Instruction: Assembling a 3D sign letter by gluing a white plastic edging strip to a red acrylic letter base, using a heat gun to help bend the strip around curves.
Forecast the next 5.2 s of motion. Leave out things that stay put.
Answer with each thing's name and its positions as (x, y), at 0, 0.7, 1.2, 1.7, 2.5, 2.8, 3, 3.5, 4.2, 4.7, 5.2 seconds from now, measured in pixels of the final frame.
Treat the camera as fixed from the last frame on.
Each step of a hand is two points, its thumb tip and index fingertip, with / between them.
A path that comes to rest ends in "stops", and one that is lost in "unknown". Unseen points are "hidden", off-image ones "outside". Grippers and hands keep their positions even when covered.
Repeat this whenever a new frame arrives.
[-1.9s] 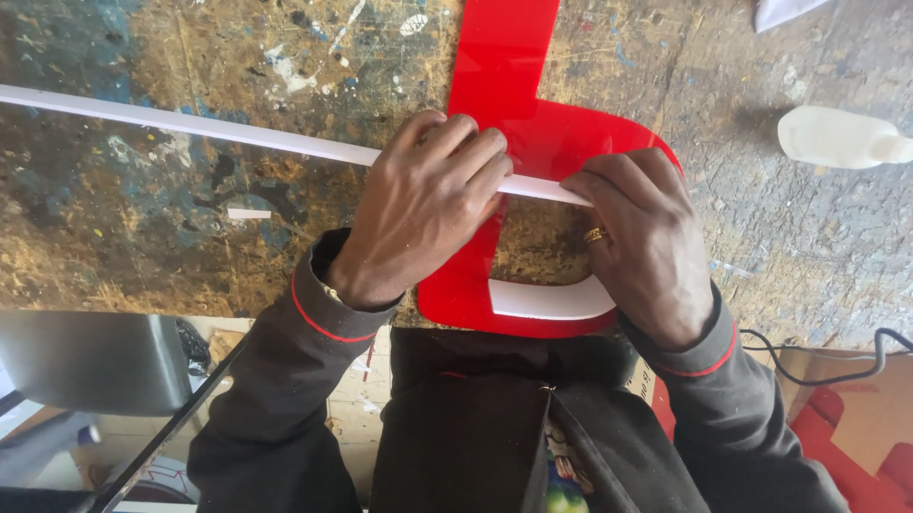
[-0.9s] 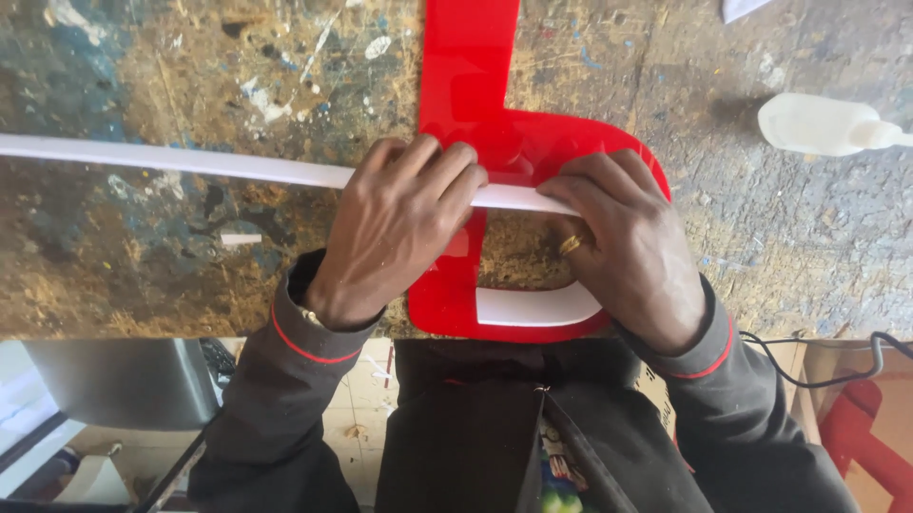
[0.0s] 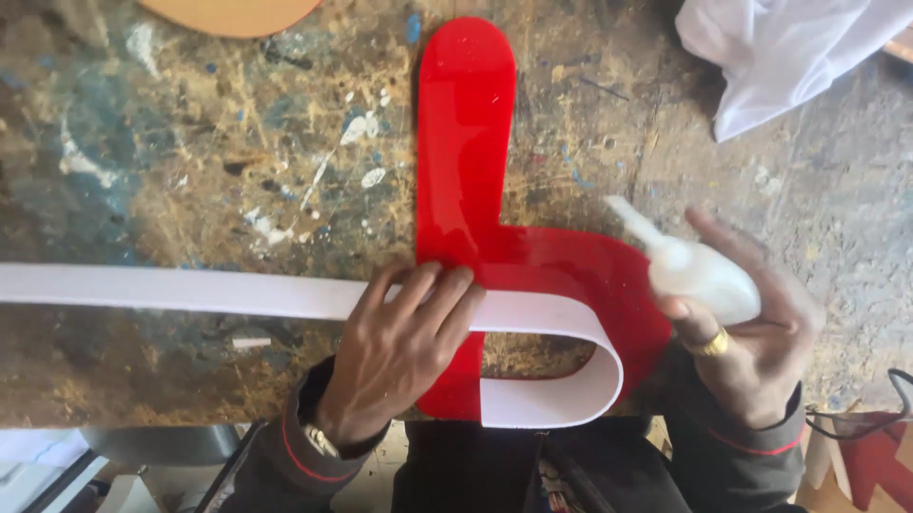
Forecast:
small glue bottle: (702, 279) (661, 263) (630, 256) (613, 257) (773, 262) (788, 243) (775, 256) stops
left hand: (462, 286)/(470, 280) (462, 285)/(469, 281) (461, 285)/(466, 287) (462, 286)/(464, 288) (464, 289)/(462, 284) (462, 289)/(455, 297) (463, 287)/(456, 297) (465, 277)/(461, 291) stops
right hand: (671, 304)/(701, 224) (623, 278)/(621, 255) (592, 267)/(589, 250) (570, 263)/(573, 250) (790, 276)/(790, 243) (749, 252)/(860, 255) (652, 344)/(684, 338) (601, 365)/(551, 309) (600, 351)/(549, 302) (591, 337)/(546, 304) (594, 334)/(549, 304)

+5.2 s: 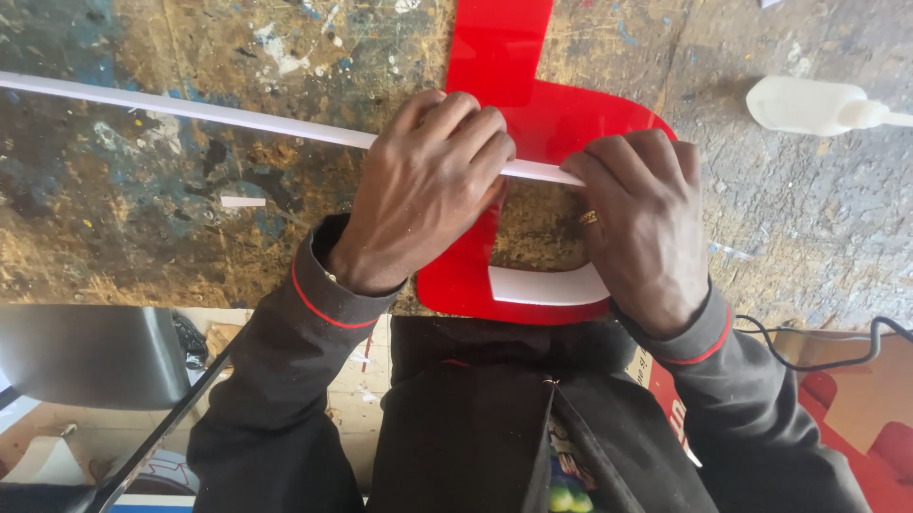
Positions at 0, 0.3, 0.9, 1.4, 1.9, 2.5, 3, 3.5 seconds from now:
white plastic edging strip: (362, 140) (362, 139) (362, 140) (352, 143) (364, 168) (353, 175) (354, 161) (361, 171)
left hand: (493, 137)/(490, 146) (498, 137)/(494, 135) (487, 139)/(483, 142) (483, 137)/(472, 170) (488, 149)/(485, 181) (492, 158)/(530, 148) (491, 172)/(488, 172) (477, 161)/(470, 195)
right hand: (613, 208)/(574, 169) (601, 195)/(577, 180) (601, 188)/(586, 189) (504, 330)/(523, 300) (579, 297)/(591, 302) (525, 139)/outside unknown

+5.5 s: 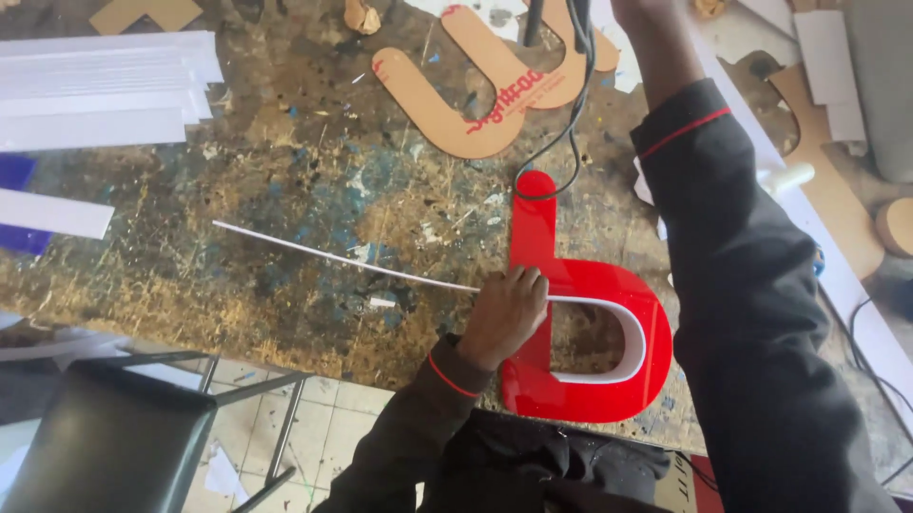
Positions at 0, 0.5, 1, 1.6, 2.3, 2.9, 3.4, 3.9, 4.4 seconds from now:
white plastic edging strip: (464, 288) (462, 285) (461, 284) (464, 289) (484, 303) stops
black corded heat bending tongs: (549, 14) (609, 68) (678, 131) (770, 267) (657, 267) (629, 277) (621, 277) (613, 263) (610, 257)
left hand: (538, 300)/(533, 299) (538, 300)/(531, 297) (536, 301)/(530, 296) (530, 286)/(525, 304) (558, 296)/(550, 316) stops

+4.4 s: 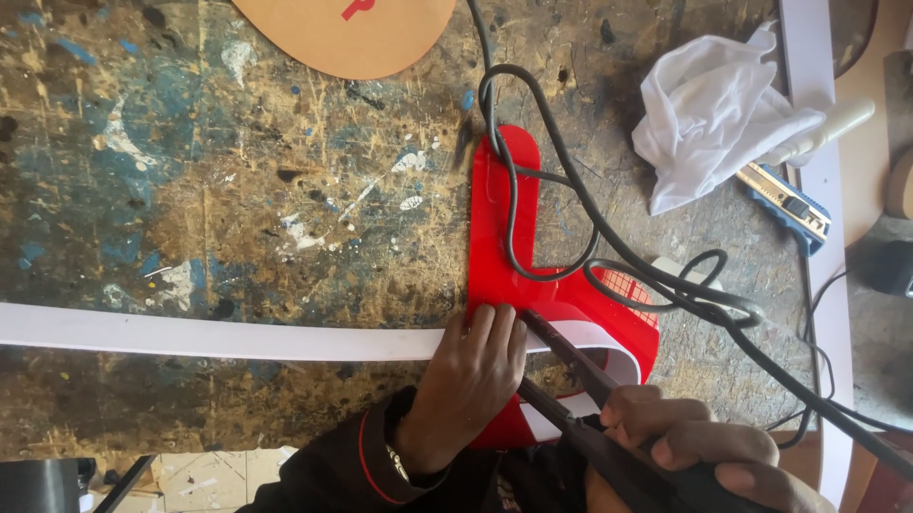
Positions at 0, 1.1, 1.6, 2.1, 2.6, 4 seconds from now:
black corded heat bending tongs: (639, 459) (675, 489) (682, 503) (677, 502) outside outside
left hand: (506, 324)/(498, 346) (518, 325)/(504, 352) (522, 325)/(510, 346) (538, 338)/(550, 320) (520, 335)/(545, 325) (518, 326)/(533, 333)
right hand: (738, 507)/(728, 478) outside/(728, 476) outside/(748, 480) outside/(734, 477) outside/(740, 463) outside/(726, 471)

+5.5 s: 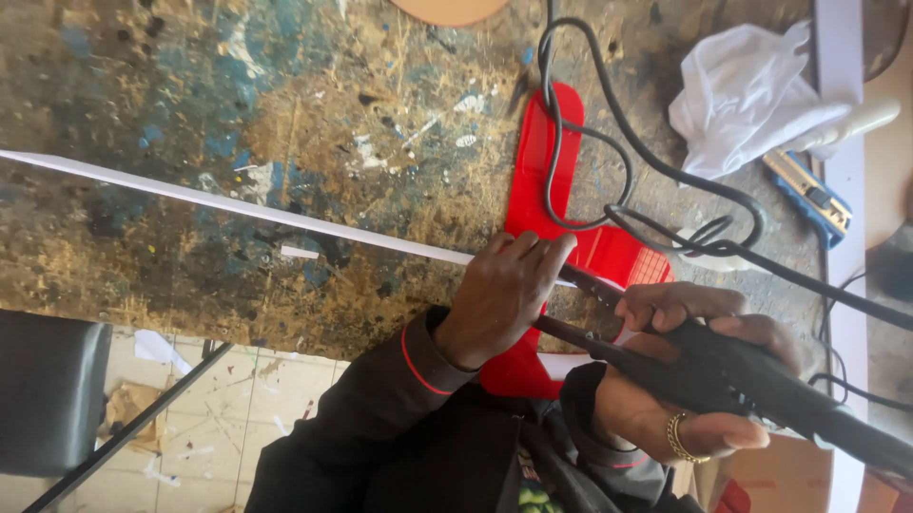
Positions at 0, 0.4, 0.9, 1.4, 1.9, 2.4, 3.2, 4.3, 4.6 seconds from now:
white plastic edging strip: (442, 255) (445, 249) (448, 252) (445, 254) (449, 254) (444, 252) (439, 256) (519, 293) (519, 292)
red acrylic letter: (571, 235) (571, 235) (571, 235) (571, 235) (571, 235) (571, 235) (571, 235) (555, 246) (554, 245)
black corded heat bending tongs: (692, 363) (689, 377) (704, 364) (666, 326) (706, 359) (744, 412) (824, 308) (682, 100) (682, 100)
left hand: (555, 255)/(568, 232) (570, 279)/(583, 230) (569, 262)/(587, 220) (566, 269)/(581, 220) (562, 258)/(587, 226) (551, 257)/(576, 213) (541, 273)/(548, 214) (498, 317)/(489, 310) (498, 319)/(499, 307)
right hand: (755, 437)/(733, 323) (760, 433)/(738, 323) (770, 436)/(739, 320) (747, 433)/(740, 332) (765, 431)/(739, 315) (770, 417)/(729, 316) outside/(843, 206) (581, 369)/(667, 292) (559, 372)/(633, 307)

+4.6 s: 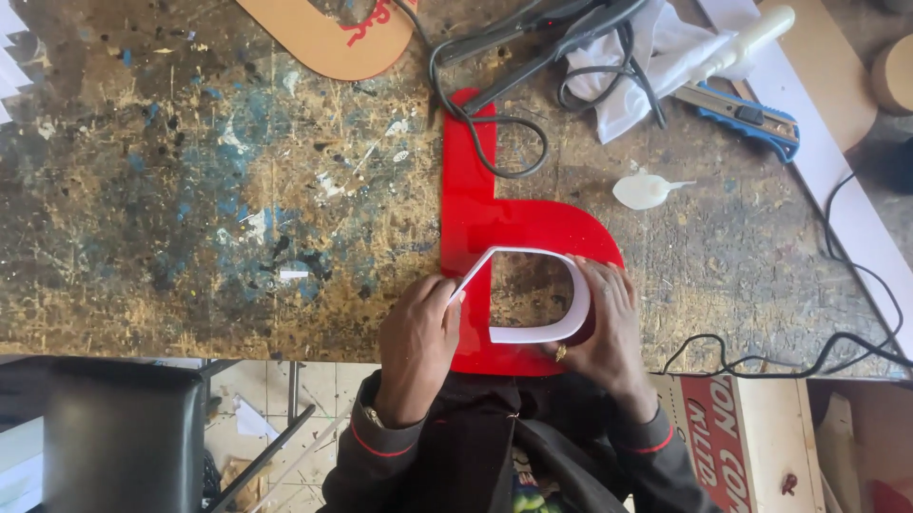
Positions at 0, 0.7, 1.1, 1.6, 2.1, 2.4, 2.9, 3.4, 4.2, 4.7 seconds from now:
white plastic edging strip: (474, 271) (487, 278) (484, 256) (473, 247) stops
red acrylic letter: (499, 225) (519, 237) (525, 219) (516, 203) stops
left hand: (459, 298)/(461, 288) (468, 304)/(474, 289) (472, 275)/(472, 261) (455, 266)/(458, 248) (452, 267)/(462, 256) (444, 271)/(458, 259) (441, 281)/(455, 261) (449, 271)/(461, 254) (450, 272)/(461, 264) (451, 274)/(461, 266)
right hand: (535, 341)/(581, 260) (521, 358)/(577, 285) (490, 325)/(564, 272) (494, 343)/(554, 234) (502, 344)/(542, 226) (505, 345)/(536, 231) (500, 340)/(527, 236) (498, 341)/(524, 236) (613, 216)/(678, 200) (640, 199)/(653, 185)

